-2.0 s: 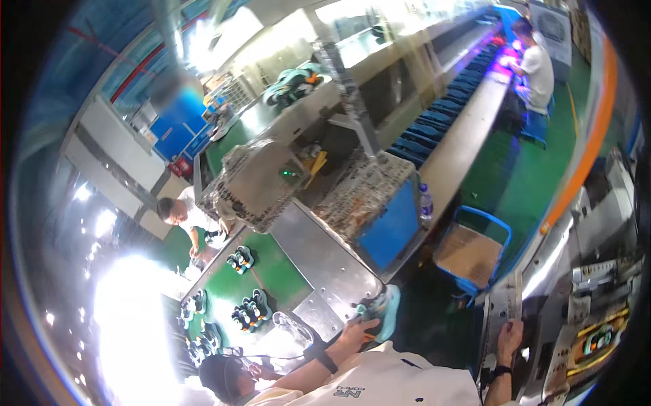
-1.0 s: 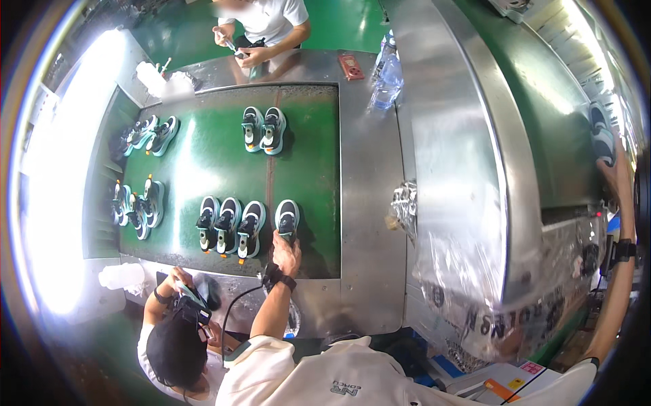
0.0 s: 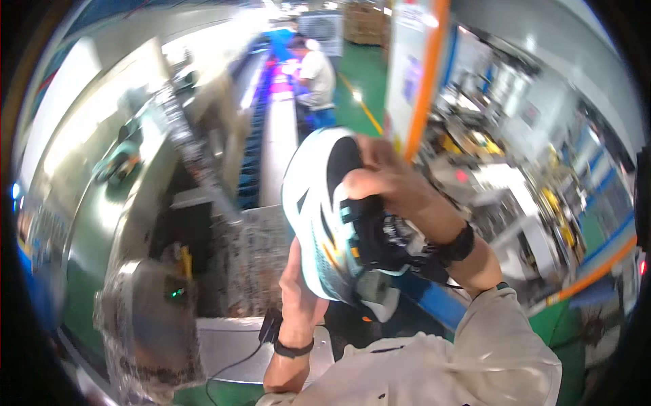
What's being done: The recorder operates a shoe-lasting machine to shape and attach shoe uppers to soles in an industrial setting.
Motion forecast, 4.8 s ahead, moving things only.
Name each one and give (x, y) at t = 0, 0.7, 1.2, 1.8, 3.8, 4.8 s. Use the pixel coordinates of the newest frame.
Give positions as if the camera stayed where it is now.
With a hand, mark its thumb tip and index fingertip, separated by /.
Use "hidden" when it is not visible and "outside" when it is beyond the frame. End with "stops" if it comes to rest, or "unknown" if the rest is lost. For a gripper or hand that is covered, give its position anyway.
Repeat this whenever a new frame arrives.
black and mint sneaker: (341, 218) (538, 253) (567, 281) (511, 215) hidden hidden
black and mint sneaker: hidden (553, 220) (518, 207) (501, 221) hidden hidden
left hand: (280, 278)/(312, 228) (519, 241)/(508, 235) (511, 220)/(503, 208) (468, 251)/(459, 245) outside (73, 312)/(49, 289)
right hand: (351, 185)/(327, 162) (539, 262)/(546, 251) (571, 287)/(577, 283) (515, 207)/(519, 207) (294, 213)/(302, 215) (276, 230)/(276, 229)

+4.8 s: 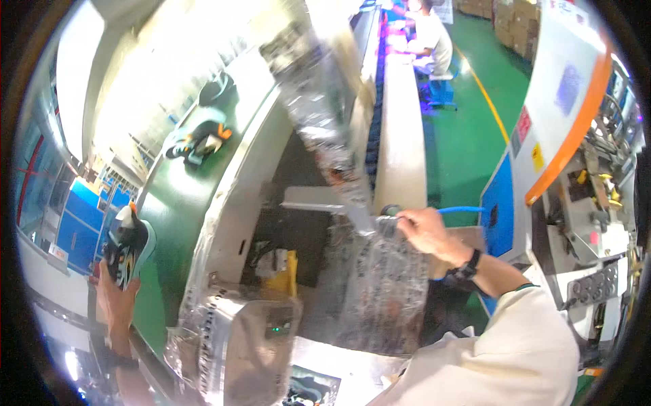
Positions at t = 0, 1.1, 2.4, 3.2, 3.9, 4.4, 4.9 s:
black and mint sneaker: (128, 247) (369, 289) hidden (605, 253) (610, 258) stops
black and mint sneaker: hidden hidden (620, 263) (598, 274) (534, 332) (405, 381) (359, 369)
left hand: (131, 282)/(104, 258) (376, 315)/(338, 295) (606, 261)/(599, 243) (578, 287)/(572, 276) (512, 343)/(506, 339) (401, 380)/(397, 378) (362, 376)/(354, 370)
right hand: (399, 220)/(398, 218) (390, 297)/(363, 274) unknown

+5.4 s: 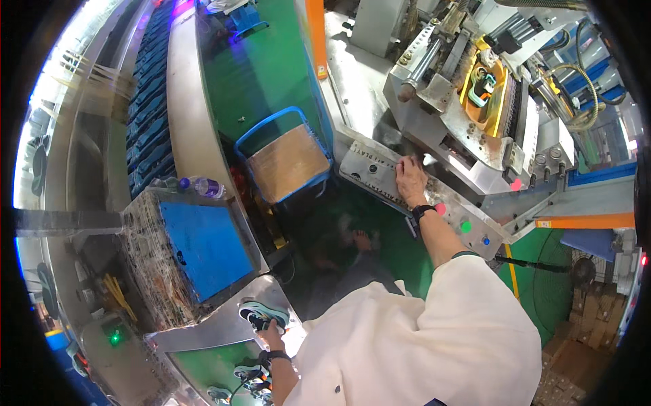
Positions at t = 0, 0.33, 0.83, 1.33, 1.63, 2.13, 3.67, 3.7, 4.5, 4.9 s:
black and mint sneaker: (263, 315) (265, 308) (262, 310) (211, 347) (204, 373) (208, 384) stops
black and mint sneaker: (75, 355) (75, 355) (75, 355) (75, 355) (70, 347) (72, 347) (545, 158) (546, 160) (479, 96) (484, 91)
black and mint sneaker: hidden hidden hidden hidden hidden hidden (506, 85) (501, 85) (442, 112) (346, 190)
left hand: (274, 323)/(266, 324) (275, 318)/(261, 326) (279, 307)/(271, 316) (223, 344)/(222, 344) (206, 367)/(212, 372) (220, 349)/(214, 358) (493, 97)/(475, 85) (491, 98)/(475, 82) (408, 150)/(394, 131) (338, 229)/(320, 213)
right hand: (399, 164)/(401, 163) (372, 149)/(364, 148) outside/(192, 382) unknown

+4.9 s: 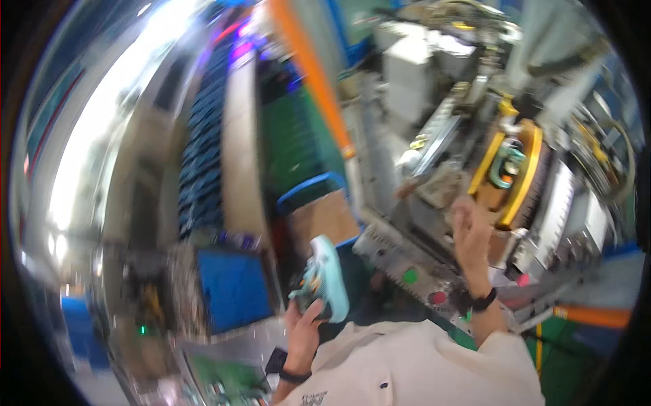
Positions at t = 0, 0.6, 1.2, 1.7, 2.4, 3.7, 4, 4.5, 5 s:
black and mint sneaker: (320, 281) (285, 352) (248, 379) (236, 375) (209, 380) stops
black and mint sneaker: hidden hidden (91, 305) (90, 306) (89, 308) (545, 277) (576, 300) (516, 167) (509, 156)
black and mint sneaker: hidden hidden hidden hidden hidden (521, 171) (512, 151) (456, 210) (331, 250)
left hand: (319, 304)/(311, 287) (292, 353)/(291, 349) (258, 375)/(255, 383) (250, 372)/(248, 381) (249, 358)/(249, 352) (501, 197)/(491, 181) (511, 170)/(496, 146) (431, 230)/(434, 215) (307, 273)/(309, 263)
right hand: (459, 212)/(462, 197) (397, 241)/(395, 235) (87, 290)/(79, 297) (104, 321)/(97, 321) (77, 307)/(74, 300) (546, 297)/(561, 278) (575, 311)/(589, 298) (523, 157)/(532, 156) (485, 180)/(497, 166)

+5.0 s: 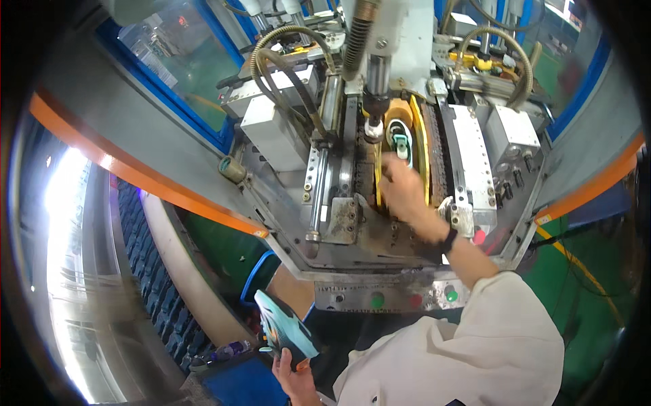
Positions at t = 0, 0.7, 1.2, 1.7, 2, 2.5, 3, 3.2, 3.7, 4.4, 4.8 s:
black and mint sneaker: hidden hidden hidden hidden hidden hidden hidden hidden (435, 203) (412, 137) (359, 247)
black and mint sneaker: (285, 328) (302, 341) (318, 394) outside outside outside hidden hidden hidden hidden hidden
black and mint sneaker: hidden hidden hidden hidden hidden hidden hidden outside (376, 295) (534, 192) (410, 141)
left hand: (284, 351)/(282, 341) (302, 359)/(299, 350) (336, 390)/(328, 387) outside outside outside outside outside (367, 331)/(344, 294) (404, 149)/(387, 141) (352, 274)/(350, 256)
right hand: (386, 183)/(389, 165) (359, 287)/(357, 282) outside unknown

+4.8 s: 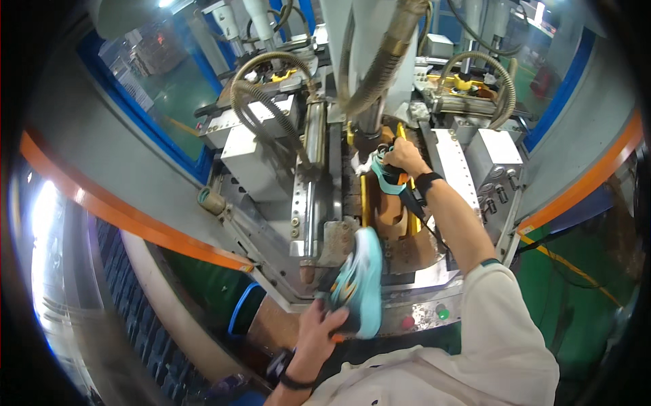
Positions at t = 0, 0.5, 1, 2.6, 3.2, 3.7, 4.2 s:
black and mint sneaker: (354, 286) (290, 376) (313, 377) outside outside outside outside
left hand: (345, 310)/(340, 292) (288, 393)/(282, 383) (305, 395)/(298, 385) outside outside outside outside
right hand: (389, 157)/(400, 147) (354, 266)/(352, 256) (345, 315)/(343, 310) (147, 281)/(136, 252) unknown

